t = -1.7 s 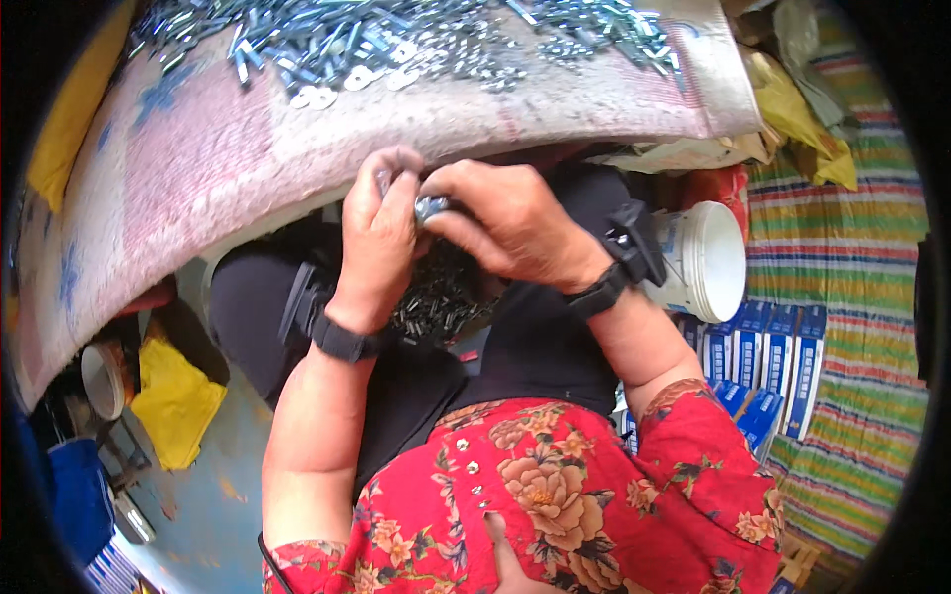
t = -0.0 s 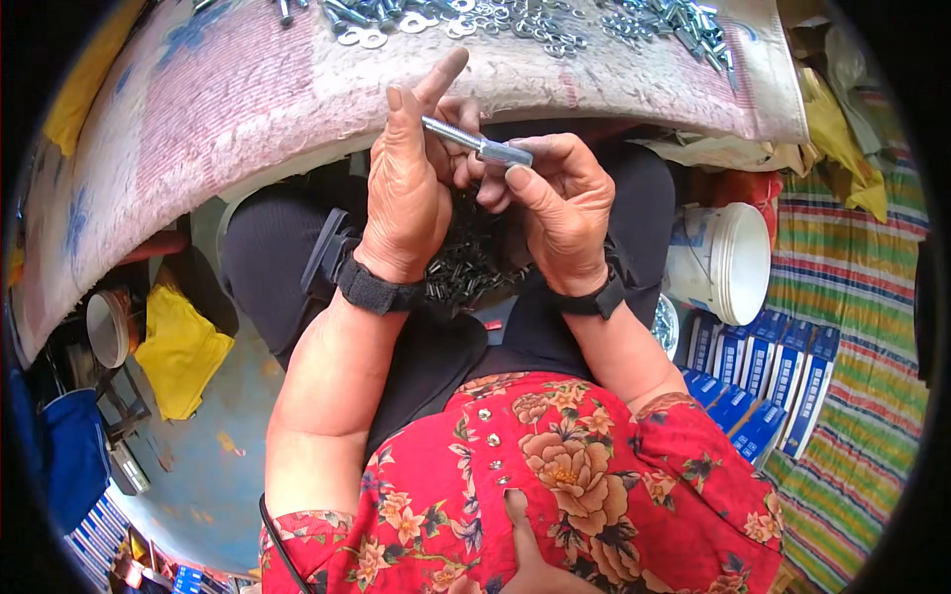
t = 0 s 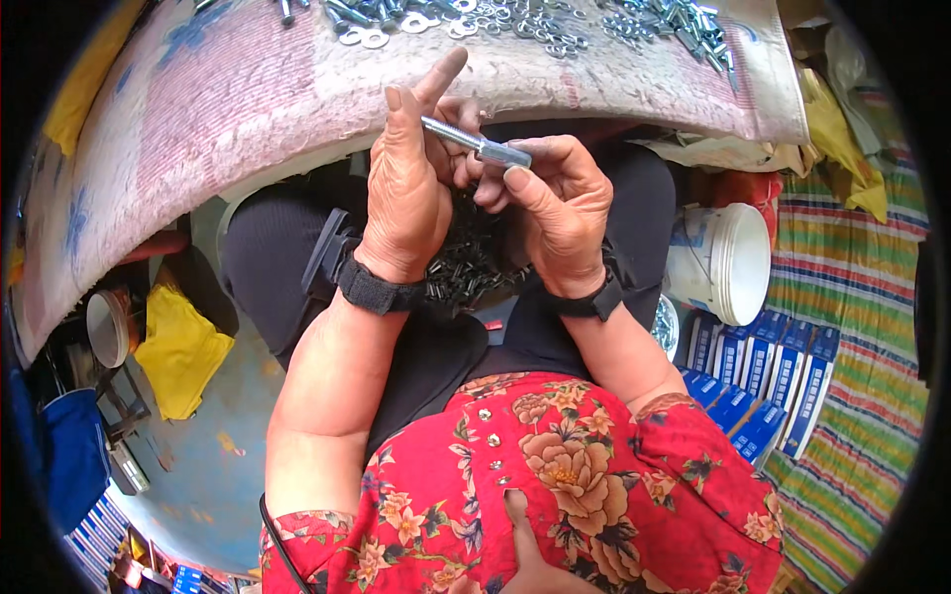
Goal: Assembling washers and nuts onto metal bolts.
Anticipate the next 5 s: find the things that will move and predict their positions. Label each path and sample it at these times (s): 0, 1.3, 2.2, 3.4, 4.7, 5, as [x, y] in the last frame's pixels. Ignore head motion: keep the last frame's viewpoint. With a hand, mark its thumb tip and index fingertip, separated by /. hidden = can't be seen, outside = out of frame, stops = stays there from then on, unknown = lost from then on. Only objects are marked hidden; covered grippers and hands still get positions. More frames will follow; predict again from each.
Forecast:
silver metal bolt: [458, 137] [494, 138] hidden [503, 145] [490, 141] [488, 139]
silver metal sleeve: [507, 154] [488, 143] hidden hidden [476, 145] [473, 145]
flat metal washer: hidden hidden hidden [512, 144] [484, 142] [480, 142]
left hand: [387, 90]/[468, 66] [482, 140]/[503, 148] unknown
right hand: [514, 172]/[516, 150] [602, 8]/[610, 5] [571, 12]/[582, 15] [533, 120]/[499, 100] [612, 22]/outside [521, 145]/[509, 81]

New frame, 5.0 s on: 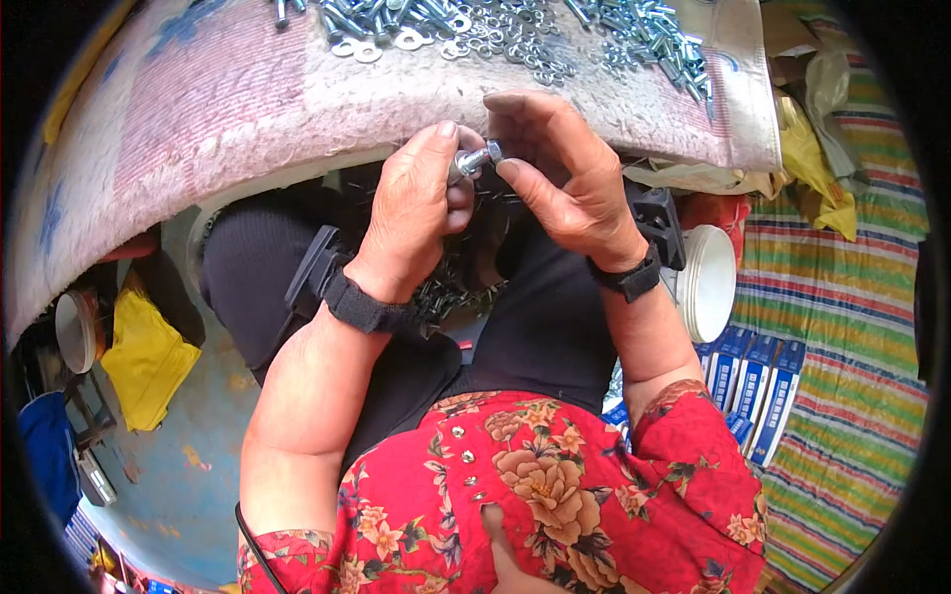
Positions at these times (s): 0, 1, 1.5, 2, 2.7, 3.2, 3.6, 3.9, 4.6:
silver metal bolt: [471, 162] [467, 169] [468, 177] [499, 198] [480, 198] hidden hidden hidden hidden
silver metal sleeve: [456, 168] hidden hidden [482, 196] hidden hidden hidden hidden hidden
flat metal washer: [464, 165] [468, 168] [473, 177] [496, 198] [472, 197] hidden hidden hidden hidden
small hex nut: [493, 151] [487, 169] [494, 176] [521, 199] [488, 197] hidden hidden hidden hidden
silver metal bolt: hidden hidden hidden hidden hidden [567, 11] [519, 93] [459, 172] [477, 177]
left hand: [447, 125]/[479, 150] [451, 122]/[466, 135] [464, 130]/[488, 155] [487, 144]/[506, 160] [460, 154]/[478, 165] [486, 196]/[486, 182] [481, 158]/[497, 146] [465, 156]/[481, 165] [485, 189]/[492, 183]
right hand: [505, 171]/[500, 108] [488, 158]/[496, 136] [502, 188]/[504, 155] [667, 103]/[591, 108] [479, 215]/[486, 175] [571, 16]/[582, 22] [537, 118]/[548, 120] [558, 81]/[566, 70] [585, 42]/[585, 32]

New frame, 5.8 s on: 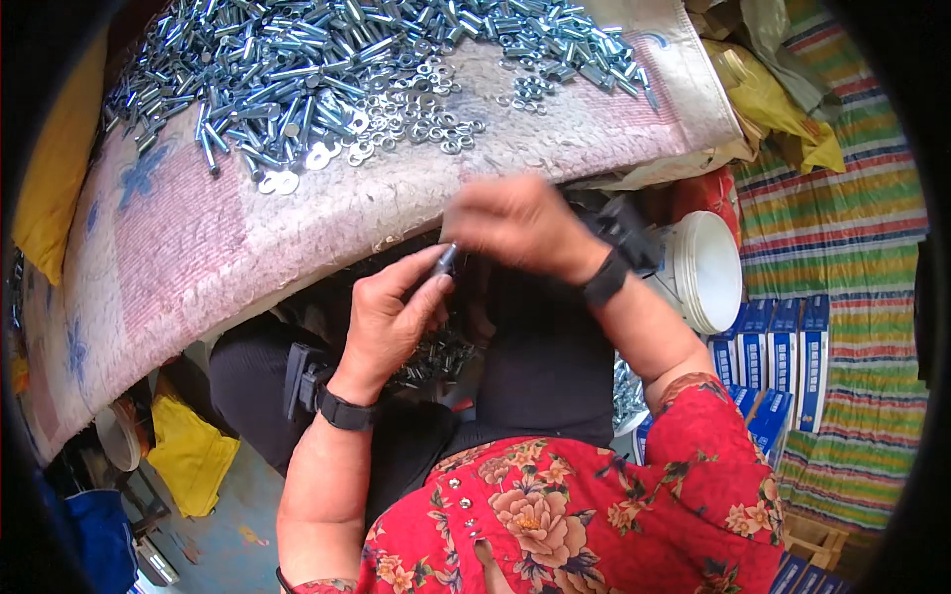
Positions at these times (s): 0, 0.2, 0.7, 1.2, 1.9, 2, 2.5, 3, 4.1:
silver metal bolt: [444, 263] [438, 250] [439, 253] [442, 252] [449, 264] [433, 251] [436, 241] [439, 250] [410, 237]
flat metal washer: hidden hidden hidden hidden [449, 265] [432, 254] [435, 245] [438, 253] [409, 243]
small hex nut: hidden hidden hidden hidden hidden hidden hidden [445, 238] [410, 232]
left hand: [446, 286]/[446, 246] [437, 275]/[442, 248] [440, 275]/[447, 250] [439, 271]/[446, 251] [447, 278]/[450, 252] [433, 272]/[440, 244] [430, 264]/[441, 240] [434, 270]/[441, 246] [406, 262]/[417, 246]
right hand: [455, 232]/[465, 225] [508, 63]/[522, 62] [512, 105]/[516, 98] [499, 92]/[502, 88] [472, 238]/[436, 226] [544, 131]/[515, 118] [549, 96]/[553, 86] [455, 246]/[447, 224] [440, 249]/[426, 201]

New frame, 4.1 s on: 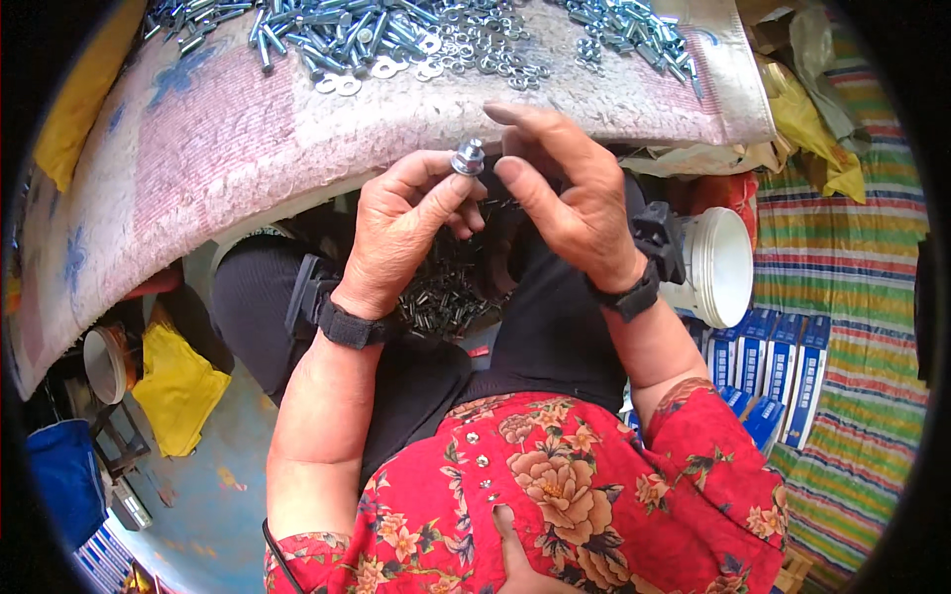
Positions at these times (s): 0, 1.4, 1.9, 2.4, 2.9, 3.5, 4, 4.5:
silver metal bolt: hidden [495, 202] [486, 190] [490, 177] [486, 174] [481, 200] [480, 175] [475, 163]
silver metal sleeve: hidden hidden hidden [540, 134] [554, 135] [477, 204] [476, 182] [471, 172]
left hand: [463, 181]/[474, 169] [485, 216]/[498, 206] [481, 201]/[490, 199] [483, 195]/[492, 185] [479, 194]/[487, 176] [482, 218]/[488, 171] [472, 198]/[478, 185] [459, 183]/[472, 176]
right hand: [506, 168]/[500, 120] [525, 174]/[518, 176] [611, 43]/[618, 28] [559, 134]/[543, 113] [561, 129]/[551, 103] [508, 185]/[526, 155] [524, 65]/[531, 55] [563, 59]/[564, 54]

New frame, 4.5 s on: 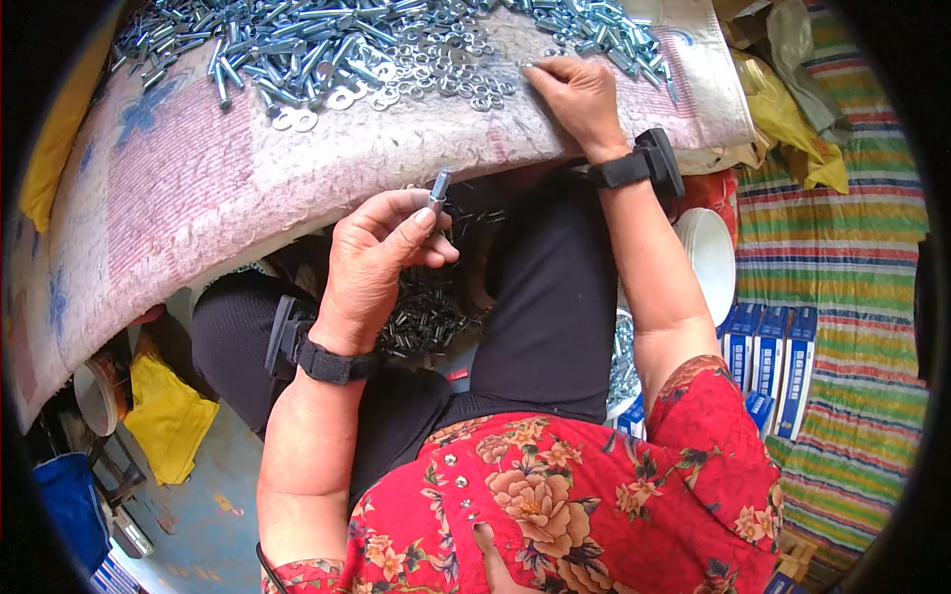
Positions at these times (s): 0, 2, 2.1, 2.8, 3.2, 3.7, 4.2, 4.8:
silver metal bolt: [438, 190] [465, 197] [467, 197] [443, 191] [452, 193] [447, 200] [443, 199] [455, 198]
silver metal sleeve: [435, 200] [460, 202] [463, 202] hidden hidden hidden hidden hidden
flat metal washer: hidden [480, 186] [477, 189] [441, 197] [450, 199] [446, 206] [442, 205] [452, 201]
left hand: [423, 213]/[436, 203] [455, 215]/[460, 196] [458, 216]/[465, 197] [439, 221]/[450, 201] [441, 223]/[452, 201] [444, 229]/[452, 206] [437, 223]/[448, 205] [446, 218]/[455, 204]
right hand: [529, 70]/[531, 64] [492, 166]/[470, 171] [491, 173]/[472, 180] [552, 65]/[540, 52] [569, 40]/[560, 16] [611, 68]/[599, 46] [549, 61]/[551, 51] [479, 195]/[465, 174]

